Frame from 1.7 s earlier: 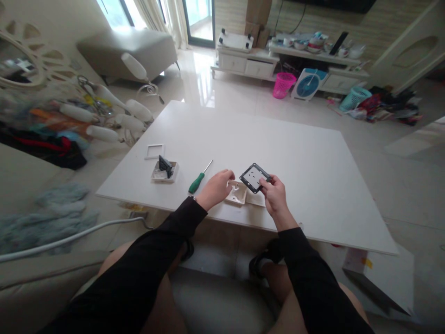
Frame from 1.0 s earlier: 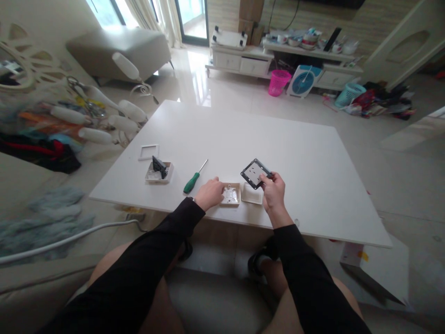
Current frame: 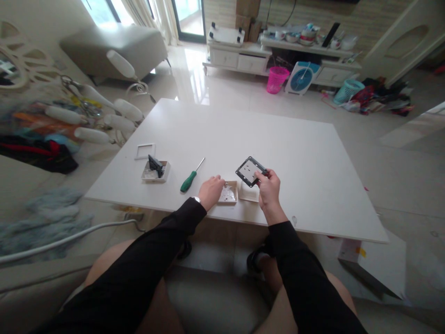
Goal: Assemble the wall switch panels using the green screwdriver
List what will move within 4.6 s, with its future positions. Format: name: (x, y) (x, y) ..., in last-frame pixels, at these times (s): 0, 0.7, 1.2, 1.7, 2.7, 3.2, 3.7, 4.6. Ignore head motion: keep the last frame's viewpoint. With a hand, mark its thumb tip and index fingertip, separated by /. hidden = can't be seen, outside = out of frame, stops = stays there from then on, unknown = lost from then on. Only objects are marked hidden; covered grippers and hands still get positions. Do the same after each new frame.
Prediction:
left hand: (220, 186)/(223, 188) (219, 186)/(222, 189) (218, 183)/(220, 188) (218, 186)/(220, 189) (222, 188)/(224, 190) (207, 181)/(210, 182) (203, 184)/(207, 182) (218, 188)/(219, 189)

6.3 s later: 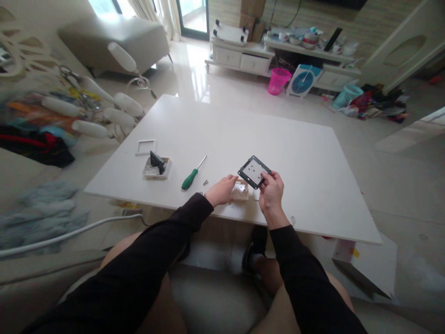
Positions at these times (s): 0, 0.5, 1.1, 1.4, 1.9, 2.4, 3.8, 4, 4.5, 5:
black-rimmed socket panel: (254, 172) (241, 177) (242, 174) (244, 179) (245, 181) (246, 181) (238, 178) (238, 180) (241, 187) (239, 188)
right hand: (263, 172)/(267, 173) (256, 169)/(253, 171) (257, 172)/(253, 172) (257, 172)/(253, 174) (257, 172)/(252, 175) (256, 172)/(253, 176) (245, 182)/(247, 174) (245, 183)/(246, 177) (243, 188)/(245, 184) (240, 190)/(242, 185)

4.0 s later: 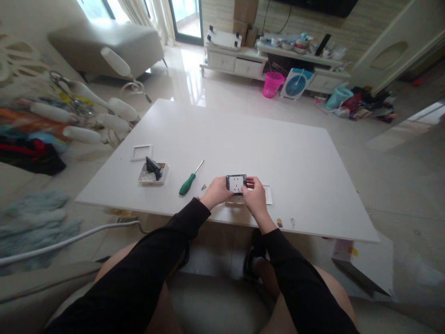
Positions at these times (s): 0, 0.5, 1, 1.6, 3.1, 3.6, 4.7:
black-rimmed socket panel: (236, 184) (240, 190) (238, 191) (237, 192) (232, 192) stops
green screwdriver: (191, 179) (191, 179) (191, 179) (191, 179) (193, 175) (218, 176) (259, 174)
left hand: (231, 193)/(229, 187) (231, 201)/(229, 190) (230, 202)/(228, 190) (229, 202)/(230, 190) (192, 188)/(195, 185) (220, 176)/(220, 172) (201, 189)/(204, 189)
right hand: (243, 187)/(244, 180) (241, 192)/(243, 187) (239, 193)/(240, 188) (237, 195)/(237, 191) (237, 192)/(236, 191) (236, 190)/(232, 182) (251, 175)/(255, 170)

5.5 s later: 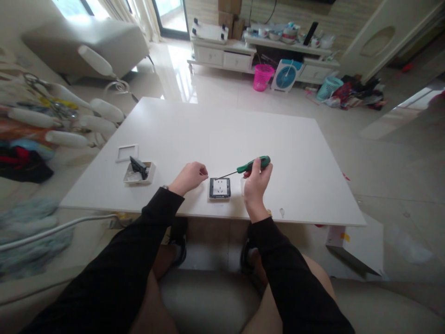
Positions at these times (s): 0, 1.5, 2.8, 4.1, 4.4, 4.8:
green screwdriver: (248, 167) (241, 166) (238, 165) (243, 165) (244, 164) (247, 164)
small metal screw: (210, 178) (217, 179) (227, 183) hidden hidden hidden
left hand: (205, 176)/(207, 178) (215, 182)/(216, 183) (224, 187)/(225, 189) (222, 196)/(223, 178) (223, 199)/(223, 185) (217, 193)/(220, 181)
right hand: (258, 156)/(257, 165) (251, 157)/(253, 162) (233, 165)/(243, 159) (238, 163)/(249, 158) (240, 162)/(250, 157) (243, 161)/(253, 157)

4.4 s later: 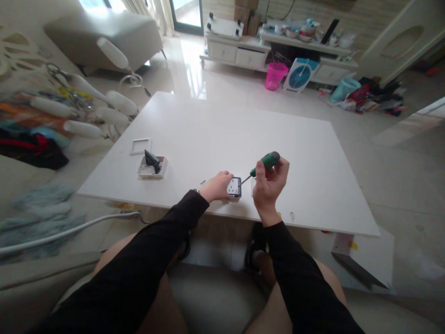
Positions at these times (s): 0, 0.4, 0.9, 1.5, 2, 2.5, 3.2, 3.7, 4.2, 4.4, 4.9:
green screwdriver: (263, 165) (266, 165) (262, 166) (258, 165) (255, 165) (254, 165) (253, 165) (252, 166) (252, 166) stops
left hand: (233, 198)/(233, 184) (227, 192)/(230, 180) (225, 188)/(232, 179) (228, 195)/(232, 182) (229, 200)/(230, 184) stops
right hand: (258, 163)/(268, 158) (261, 162)/(271, 158) (258, 162)/(267, 158) (254, 163)/(263, 159) (250, 163)/(258, 160) (248, 163)/(256, 159) (246, 164)/(254, 159) (247, 163)/(255, 159) (245, 164)/(253, 160) stops

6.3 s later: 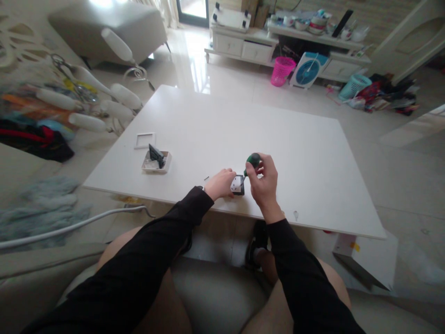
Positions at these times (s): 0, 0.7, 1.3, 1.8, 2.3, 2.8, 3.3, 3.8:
right hand: (248, 163)/(251, 159) (249, 161)/(256, 160) (248, 160)/(263, 159) (250, 160)/(265, 158) (250, 160)/(264, 157) (254, 160)/(261, 155) (255, 161)/(257, 154) (256, 161)/(253, 155)

